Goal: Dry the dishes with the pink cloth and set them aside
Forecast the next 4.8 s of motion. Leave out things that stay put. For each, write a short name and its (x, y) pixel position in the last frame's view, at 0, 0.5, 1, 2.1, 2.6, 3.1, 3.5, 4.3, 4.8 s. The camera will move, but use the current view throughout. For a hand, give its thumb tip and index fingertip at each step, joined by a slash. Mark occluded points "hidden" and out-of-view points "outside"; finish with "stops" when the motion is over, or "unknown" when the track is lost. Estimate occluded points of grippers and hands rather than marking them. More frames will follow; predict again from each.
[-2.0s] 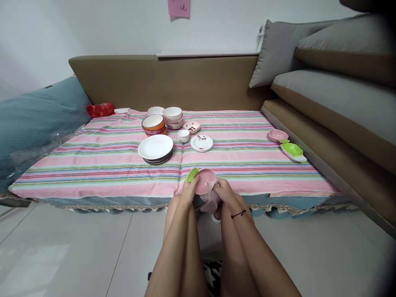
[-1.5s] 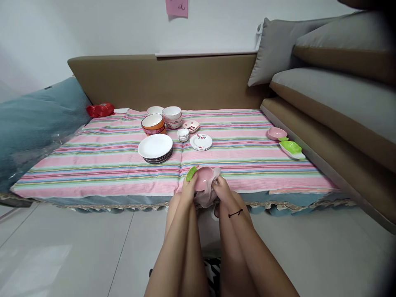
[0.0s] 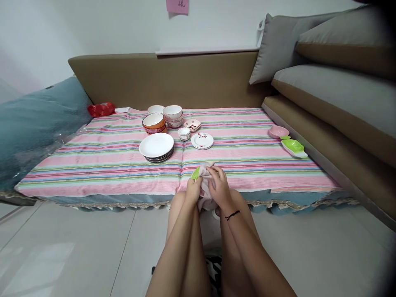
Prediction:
pink cloth: (208, 191) (210, 195) (209, 198) (211, 208) (208, 202) (206, 195) (210, 204) (211, 197) (212, 200)
left hand: (202, 178)/(202, 181) (201, 175)/(200, 172) (205, 173)/(205, 181) (196, 170)/(200, 170) (202, 173)/(207, 175) (195, 172)/(200, 170) (200, 173)/(202, 179) (197, 173)/(202, 173) (199, 173)/(203, 174)
right hand: (212, 179)/(207, 168) (213, 175)/(213, 181) (210, 177)/(211, 181) (214, 177)/(214, 185) (207, 181)/(216, 190) (213, 178)/(213, 183) (214, 176)/(220, 186) (213, 175)/(212, 178) (214, 176)/(218, 184)

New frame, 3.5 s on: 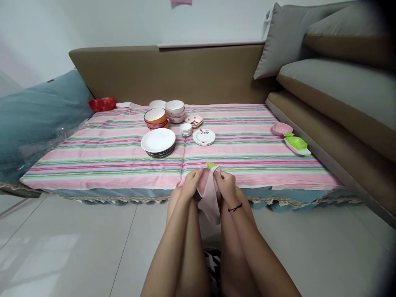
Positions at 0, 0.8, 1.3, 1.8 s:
right hand: (215, 172)/(221, 182) (214, 170)/(213, 174) (215, 171)/(219, 179) (214, 171)/(220, 179)

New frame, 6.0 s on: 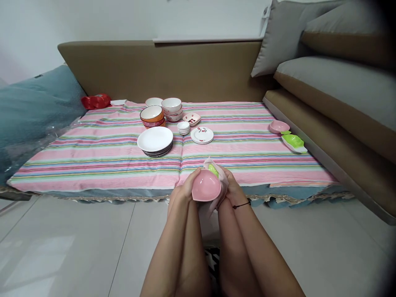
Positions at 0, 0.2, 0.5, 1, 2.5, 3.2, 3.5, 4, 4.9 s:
pink peach-shaped bowl with green leaf handle: (206, 185) (207, 183) (206, 186) (208, 182) (196, 144) (198, 148) (197, 143) stops
pink cloth: (218, 191) (219, 190) (221, 185) (219, 189) (210, 155) (211, 153) (208, 154) stops
right hand: (215, 175)/(211, 166) (215, 172)/(212, 169) (214, 171)/(211, 170) (216, 172)/(214, 168) (204, 125)/(199, 127) (205, 130)/(201, 132) (206, 128)/(207, 135) (204, 131)/(204, 136) (202, 132)/(202, 134)

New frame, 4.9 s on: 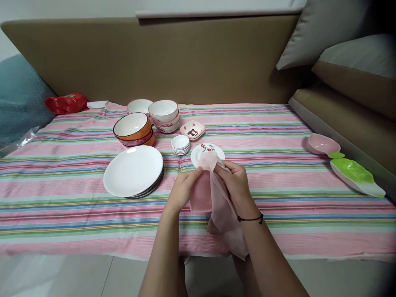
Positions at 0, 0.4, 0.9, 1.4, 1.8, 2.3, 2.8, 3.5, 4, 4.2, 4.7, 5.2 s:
pink peach-shaped bowl with green leaf handle: (202, 191) (202, 191) (203, 192) (203, 191) (202, 188) (201, 193) (202, 188) (204, 183) (203, 184) (201, 182) (201, 189) (202, 189)
right hand: (213, 166)/(212, 165) (212, 165)/(212, 162) (214, 162)/(210, 158) (214, 161)/(210, 157) (213, 160)/(213, 159) (214, 164)/(209, 164) (218, 161)/(218, 159) (215, 167)/(215, 161) (218, 162)/(215, 166) (215, 162)/(210, 156) (207, 167)/(215, 168) (209, 165)/(211, 164)

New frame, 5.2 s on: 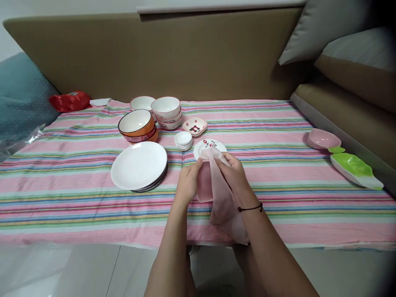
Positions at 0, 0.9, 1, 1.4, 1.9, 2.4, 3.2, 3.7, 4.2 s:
pink peach-shaped bowl with green leaf handle: (205, 181) (206, 182) (205, 181) (205, 184) (205, 183) (201, 186) (199, 182) (198, 188) (198, 182)
left hand: (203, 159)/(202, 175) (202, 160)/(201, 177) (201, 159)/(202, 176) (204, 162)/(204, 177) (202, 160)/(203, 176) (201, 160)/(197, 177) (197, 160)/(186, 175) (201, 165)/(194, 181) (195, 160)/(189, 177)
right hand: (212, 158)/(213, 158) (218, 152)/(214, 156) unknown

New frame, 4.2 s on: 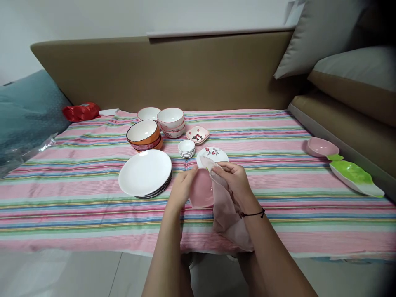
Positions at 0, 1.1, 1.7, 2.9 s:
pink peach-shaped bowl with green leaf handle: (202, 188) (203, 184) hidden (204, 175)
right hand: (213, 168)/(212, 166) (219, 167)/(218, 164) (219, 166)/(218, 161) (217, 166)/(218, 174)

